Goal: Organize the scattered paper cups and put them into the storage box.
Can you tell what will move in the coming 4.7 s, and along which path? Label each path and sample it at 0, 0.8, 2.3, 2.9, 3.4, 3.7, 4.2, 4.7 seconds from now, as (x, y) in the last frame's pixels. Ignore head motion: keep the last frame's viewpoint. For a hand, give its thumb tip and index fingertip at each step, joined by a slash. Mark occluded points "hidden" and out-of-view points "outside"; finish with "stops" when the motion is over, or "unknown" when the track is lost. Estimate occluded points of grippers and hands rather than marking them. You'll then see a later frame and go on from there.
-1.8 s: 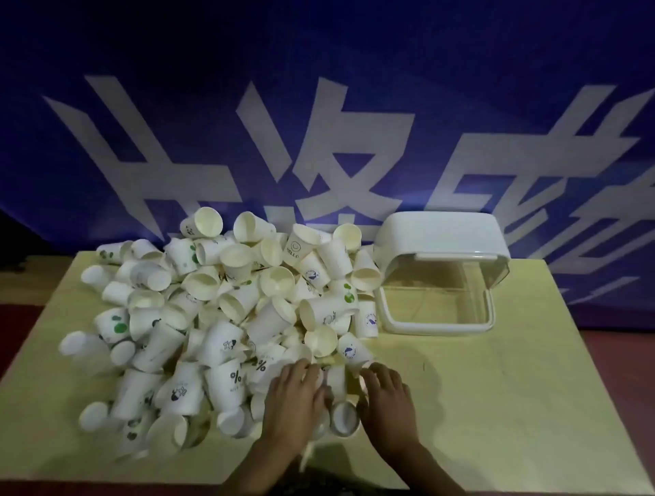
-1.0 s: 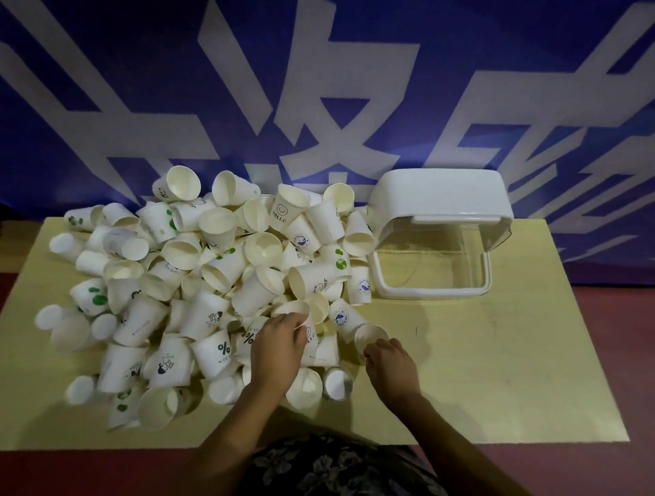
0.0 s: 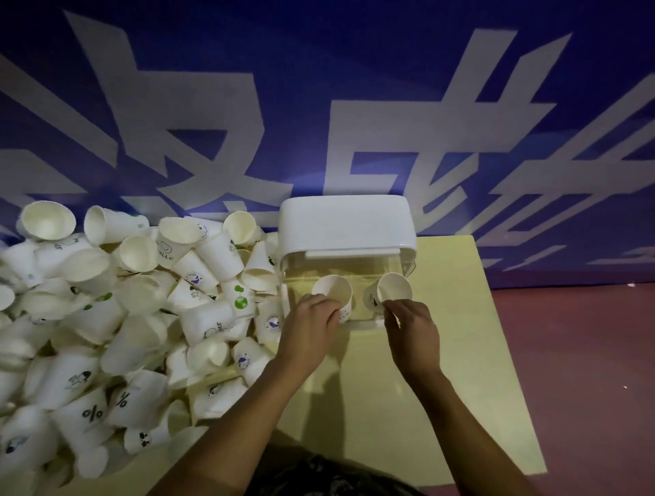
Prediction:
white paper cup with dark logo: (390, 290) (388, 296) (382, 302) (382, 302) (382, 302) hidden hidden hidden
white paper cup with small print: (218, 397) (218, 397) (207, 402) (293, 337) (337, 295) (340, 301) stops
white paper cup: (238, 438) (238, 438) (245, 403) (345, 338) (406, 293) (395, 294) (383, 300) (383, 300)
white paper cup with blue logo: (187, 443) (187, 443) (187, 443) (187, 443) (187, 443) (187, 443) (187, 443) outside
left hand: (336, 312)/(341, 307) (346, 321)/(347, 311) (210, 431)/(195, 450) (297, 364)/(300, 368) (348, 314)/(352, 308) (354, 310)/(356, 308) (303, 358)/(308, 345) (195, 490)/(215, 438)
right hand: (390, 315)/(384, 309) (386, 333)/(379, 319) (238, 434)/(267, 382) (347, 369)/(349, 361) (403, 320)/(397, 310) (399, 323)/(392, 314) (370, 335)/(366, 320) (272, 413)/(268, 406)

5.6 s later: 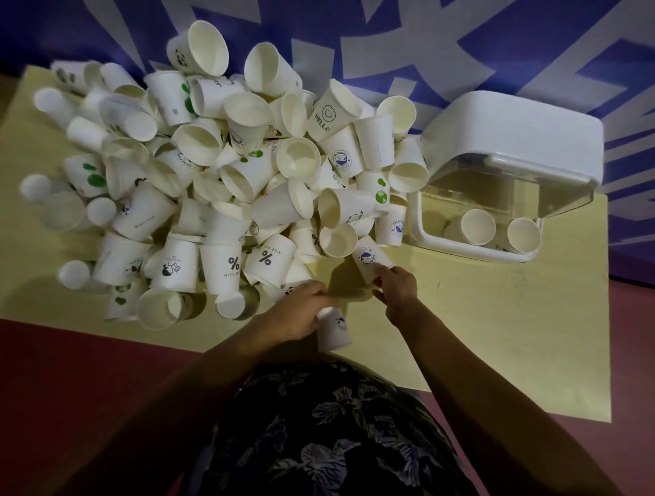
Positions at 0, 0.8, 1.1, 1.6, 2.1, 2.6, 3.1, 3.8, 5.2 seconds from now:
white paper cup with blue logo: (333, 329) (394, 304) (443, 277) (516, 213) (482, 225) (486, 221) (480, 223) (480, 223) hidden
white paper cup with blue logo: (370, 258) (432, 286) (484, 256) (583, 230) (525, 234) (525, 230) (523, 233) (523, 233) hidden
white paper cup: (338, 239) (338, 239) (338, 239) (338, 239) (338, 239) (338, 239) (344, 235) (343, 242) (471, 216)
white paper cup with blue logo: (391, 224) (391, 224) (391, 224) (391, 224) (391, 224) (391, 224) (391, 224) (381, 248) (525, 230)
left hand: (313, 316)/(339, 299) (397, 321)/(377, 266) (440, 286)/(433, 285) (510, 234)/(510, 230) (493, 237)/(490, 238) (501, 234)/(498, 224) (361, 223)/(358, 215) (353, 230)/(352, 227) (490, 228)/(484, 229)
right hand: (374, 268)/(374, 271) (431, 301)/(438, 315) (487, 277)/(484, 287) (583, 252)/(579, 246) (531, 262)/(525, 261) (523, 257)/(522, 249) (436, 247)/(431, 235) (396, 234)/(393, 231) (521, 261)/(521, 262)

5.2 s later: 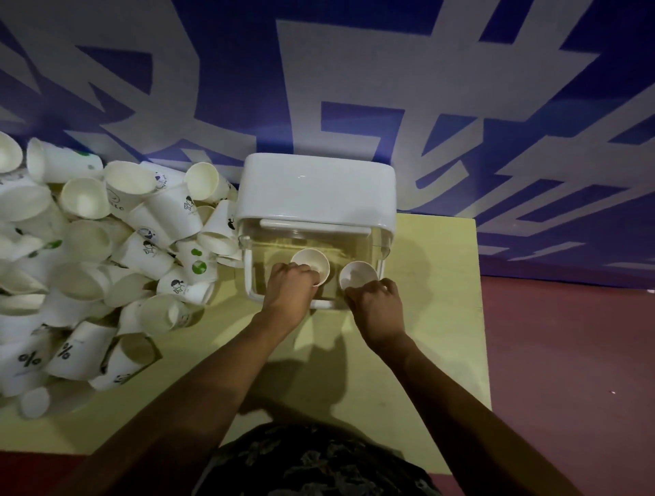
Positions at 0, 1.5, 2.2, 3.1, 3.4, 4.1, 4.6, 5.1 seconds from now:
white paper cup: (309, 267) (291, 284) (291, 284) hidden hidden hidden hidden hidden
white paper cup with blue logo: (358, 277) (331, 291) (331, 291) hidden hidden hidden hidden hidden
white paper cup with percent sign: (81, 351) (86, 344) (141, 309) (304, 274) stops
white paper cup: (159, 314) (151, 326) (214, 335) (365, 286) (358, 277) (353, 280) stops
white paper cup with panda print: (124, 362) (124, 362) (124, 362) (124, 362) (124, 362) (124, 362) (124, 362) (100, 432)
left hand: (315, 282)/(316, 281) (53, 371)/(52, 348) (124, 331)/(124, 313) (301, 291)/(309, 291) (308, 292)/(314, 292) (198, 339)/(204, 329) (52, 396)/(56, 401) (68, 448)/(64, 427)
right hand: (360, 310)/(357, 312) (166, 354)/(161, 340) (215, 349)/(214, 347) (361, 312)/(352, 309) (357, 305)/(348, 304) (243, 380)/(235, 368) (109, 446)/(99, 420) (112, 412)/(82, 389)

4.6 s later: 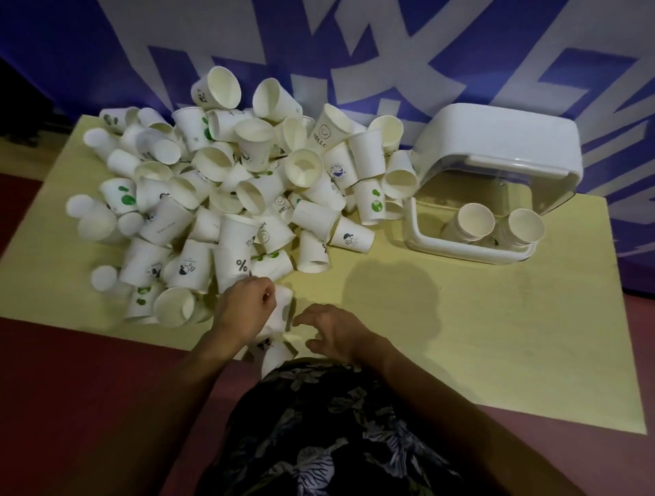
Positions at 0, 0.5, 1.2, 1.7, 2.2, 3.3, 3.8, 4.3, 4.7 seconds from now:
white paper cup with panda print: (270, 354) (262, 349) (331, 278) (448, 234) (513, 182) (476, 222) stops
white paper cup with small print: (276, 308) (276, 317) (375, 292) (487, 251) (570, 211) (520, 225) stops
white printed paper cup: (237, 233) (237, 233) (237, 233) (237, 233) (237, 233) (237, 233) (234, 230) (240, 194) (324, 201)
white paper cup with dark logo: (352, 235) (352, 235) (352, 235) (352, 235) (352, 235) (352, 235) (350, 233) (319, 218) (397, 220)
left hand: (271, 292)/(272, 298) (266, 346)/(253, 331) (335, 298)/(327, 268) (459, 246)/(441, 207) (523, 202)/(512, 208) (373, 256)/(367, 248) (243, 247)/(225, 217) (244, 202)/(245, 204) (328, 218)/(329, 213)
right hand: (310, 344)/(295, 324) (296, 322)/(272, 299) (368, 300)/(386, 279) (495, 260)/(497, 260) (563, 239)/(559, 234) (447, 264)/(435, 258) (336, 242)/(342, 226) (329, 216)/(326, 218) (392, 239)/(391, 231)

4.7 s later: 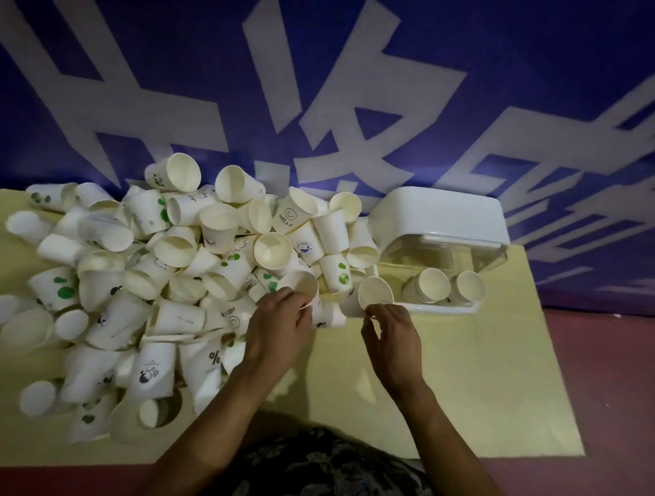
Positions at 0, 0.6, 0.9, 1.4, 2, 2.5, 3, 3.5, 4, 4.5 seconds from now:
white printed paper cup: (298, 288) (431, 266) (438, 276) (432, 281) (433, 282) (433, 282) (433, 282) (433, 282) hidden hidden
white paper cup with dark logo: (367, 297) (495, 286) (488, 282) (472, 285) (471, 285) (471, 285) (471, 285) (471, 285) (471, 285) hidden
white paper cup with percent sign: (284, 325) (284, 325) (284, 325) (284, 325) (284, 325) (284, 322) (314, 320) (403, 291) (449, 271) (442, 279)
white paper cup with dark logo: (329, 315) (329, 315) (329, 315) (329, 315) (329, 315) (317, 319) (365, 331) (443, 302) (498, 281) (471, 283)
left hand: (306, 311)/(306, 305) (437, 292)/(440, 288) (450, 292)/(449, 291) (445, 292)/(444, 287) (324, 333)/(324, 332) (285, 332)/(293, 341) (305, 326)/(306, 323) (398, 300)/(397, 308) (450, 292)/(455, 287) (450, 294)/(447, 295)
right hand: (367, 323)/(366, 316) (498, 311)/(493, 300) (496, 306)/(484, 298) (476, 307)/(468, 301) (388, 340)/(372, 329) (327, 327)/(315, 304) (369, 333)/(369, 334) (446, 317)/(442, 319) (498, 302)/(492, 304) (470, 303)/(464, 298)

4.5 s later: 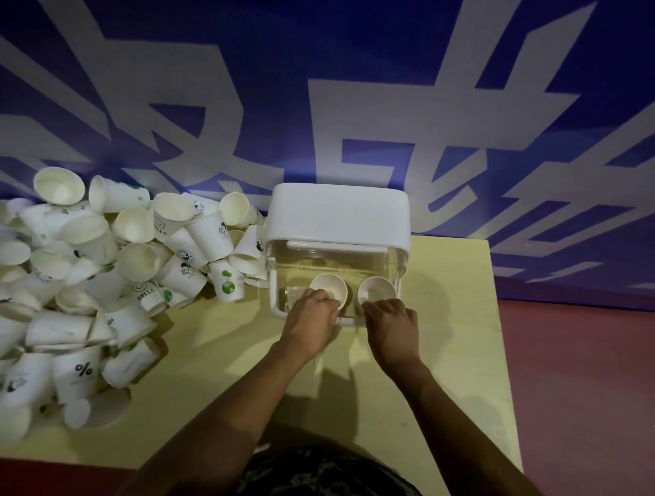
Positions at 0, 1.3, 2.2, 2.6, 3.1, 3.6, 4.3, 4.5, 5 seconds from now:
white paper cup with percent sign: (327, 290) (297, 291) hidden hidden hidden hidden hidden hidden hidden
white paper cup with dark logo: (377, 292) (361, 299) (361, 299) hidden hidden hidden hidden hidden hidden
white paper cup with small print: hidden (187, 236) (306, 293) (320, 286) (327, 292) stops
white paper cup with dark logo: hidden (219, 248) (380, 297) (381, 290) (371, 291) (347, 301) stops
white paper cup with black cartoon: hidden hidden (194, 333) (194, 333) (194, 333) (191, 336) (186, 346) (186, 324) (273, 277)
white paper cup with green print: hidden hidden (248, 332) (248, 332) (248, 332) (248, 332) (252, 338) (260, 333) (377, 292)
left hand: (335, 307)/(340, 307) (174, 254)/(180, 247) (284, 292)/(292, 291) (326, 300)/(332, 301) (303, 305)/(307, 297) (185, 348)/(176, 332) (178, 342)/(179, 326) (178, 328)/(181, 315) (276, 299)/(281, 294)
right hand: (370, 318)/(364, 311) (223, 261)/(228, 261) (383, 316)/(378, 317) (377, 314)/(372, 317) (360, 319)/(358, 299) (252, 371)/(247, 374) (243, 354)/(244, 350) (254, 350)/(251, 353) (363, 319)/(361, 311)

